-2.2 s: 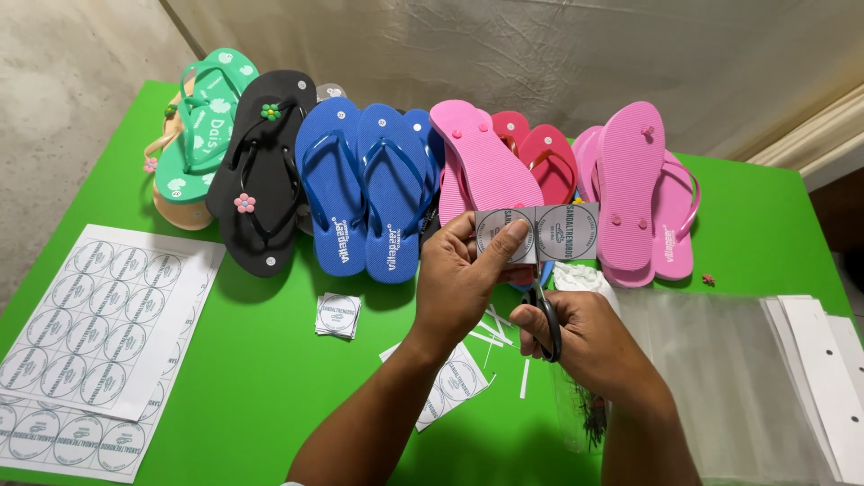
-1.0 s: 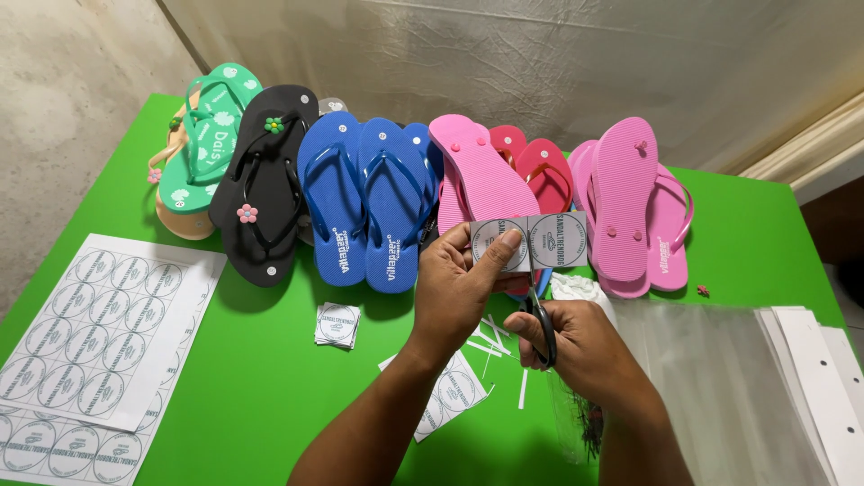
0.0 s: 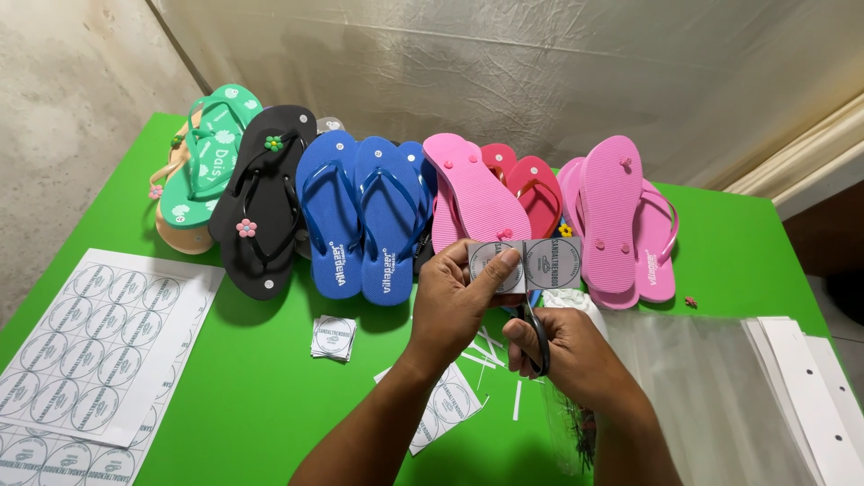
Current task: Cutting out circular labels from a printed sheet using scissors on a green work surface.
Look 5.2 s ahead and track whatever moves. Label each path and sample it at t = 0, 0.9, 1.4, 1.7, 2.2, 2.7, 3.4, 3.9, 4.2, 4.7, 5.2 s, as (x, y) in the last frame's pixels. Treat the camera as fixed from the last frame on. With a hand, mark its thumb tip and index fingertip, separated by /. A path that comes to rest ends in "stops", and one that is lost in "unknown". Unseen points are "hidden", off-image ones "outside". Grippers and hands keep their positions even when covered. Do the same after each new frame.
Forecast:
black-handled scissors: (531, 320) (530, 318) (528, 315) (531, 314) (531, 313) (529, 313) (523, 311) (519, 312) (508, 327) (620, 281) (638, 275)
small printed label piece: (524, 265) (521, 263) (518, 263) (518, 269) (518, 270) (518, 269) (492, 268) (488, 268) (468, 258) (501, 278) (498, 276)
single square printed label: hidden hidden hidden hidden hidden hidden (546, 268) (542, 268) (521, 249) (551, 278) (565, 272)
left hand: (514, 255)/(513, 259) (512, 254)/(505, 265) (509, 249)/(506, 256) (514, 256)/(509, 264) (514, 256)/(510, 260) (513, 256)/(509, 263) (525, 266)/(503, 246) (526, 268)/(498, 242) (502, 250)/(473, 228) (537, 278)/(520, 258) (460, 229)/(511, 252)
right hand: (505, 323)/(513, 363) (501, 324)/(514, 365) (497, 324)/(518, 366) (504, 322)/(515, 364) (501, 320)/(514, 364) (500, 322)/(516, 363) (495, 320)/(515, 367) (489, 322)/(514, 368) (478, 345)/(513, 377) (568, 278)/(607, 257) (585, 268)/(622, 259)

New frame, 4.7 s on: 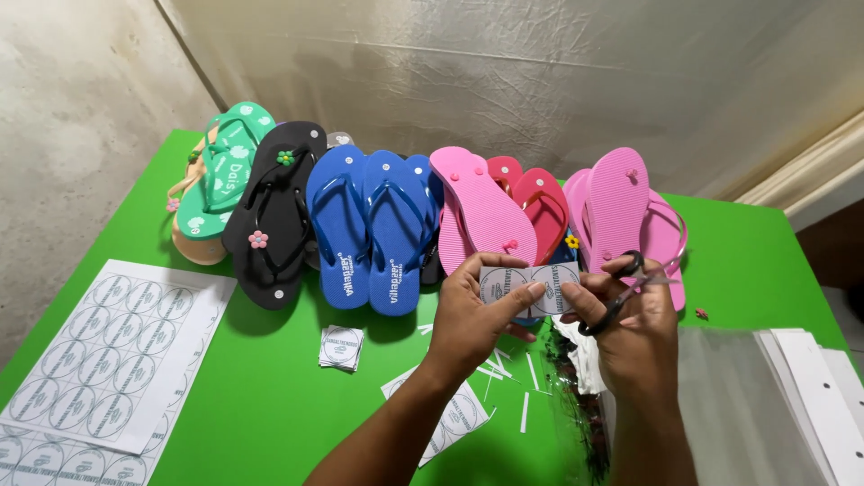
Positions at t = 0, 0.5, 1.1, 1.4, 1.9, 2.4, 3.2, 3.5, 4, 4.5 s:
black-handled scissors: (624, 292) (642, 285) (605, 290) (640, 300) (585, 368) (534, 359) (523, 364) stops
small printed label piece: (505, 289) (502, 286) (524, 294) (524, 294) (548, 312) (478, 359) (342, 337) (341, 344) stops
single square printed label: (555, 289) (569, 283) (530, 293) hidden hidden hidden hidden hidden hidden hidden
left hand: (540, 289)/(523, 269) (464, 240)/(515, 263) (530, 287)/(534, 268) (529, 285)/(539, 275) (537, 314)/(526, 295) (468, 358)/(456, 341) (333, 336)/(324, 328) (334, 344)/(322, 327) (361, 354)/(323, 320) (421, 389)/(393, 348)
right hand: (572, 289)/(611, 268) (589, 278)/(626, 269) (550, 285)/(599, 271) (574, 281)/(619, 279) (555, 351)/(570, 349) (495, 369)/(521, 355) stops

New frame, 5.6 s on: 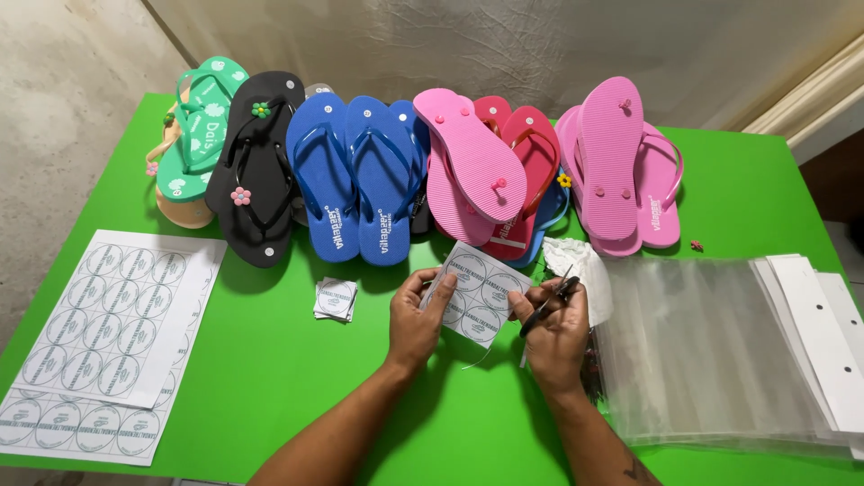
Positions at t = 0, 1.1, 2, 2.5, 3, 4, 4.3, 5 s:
black-handled scissors: (553, 298) (570, 295) (546, 301) (490, 330) (475, 355) (477, 346) stops
four-label printed sheet: (477, 294) (495, 303) (475, 289) (418, 242) (445, 262) (457, 272) stops
left hand: (454, 275)/(453, 272) (460, 298)/(457, 293) (461, 296)/(460, 285) (413, 270)/(414, 256) (435, 284)/(438, 279) (446, 290)/(448, 279) stops
right hand: (515, 294)/(544, 285) (533, 292)/(561, 282) (508, 307)/(535, 288) (476, 343)/(470, 358) (460, 367)/(468, 394) (461, 355)/(473, 391) stops

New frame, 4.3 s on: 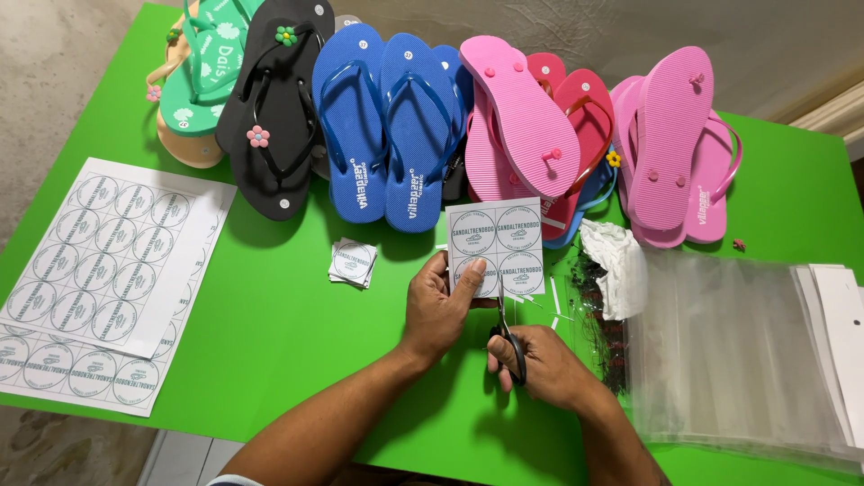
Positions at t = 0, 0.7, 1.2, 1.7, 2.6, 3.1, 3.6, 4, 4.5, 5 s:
left hand: (480, 266)/(482, 254) (481, 265)/(483, 252) (480, 264)/(481, 255) (478, 262)/(480, 249) (477, 261)/(479, 248) (468, 251)/(471, 246) (478, 262)/(477, 258) stops

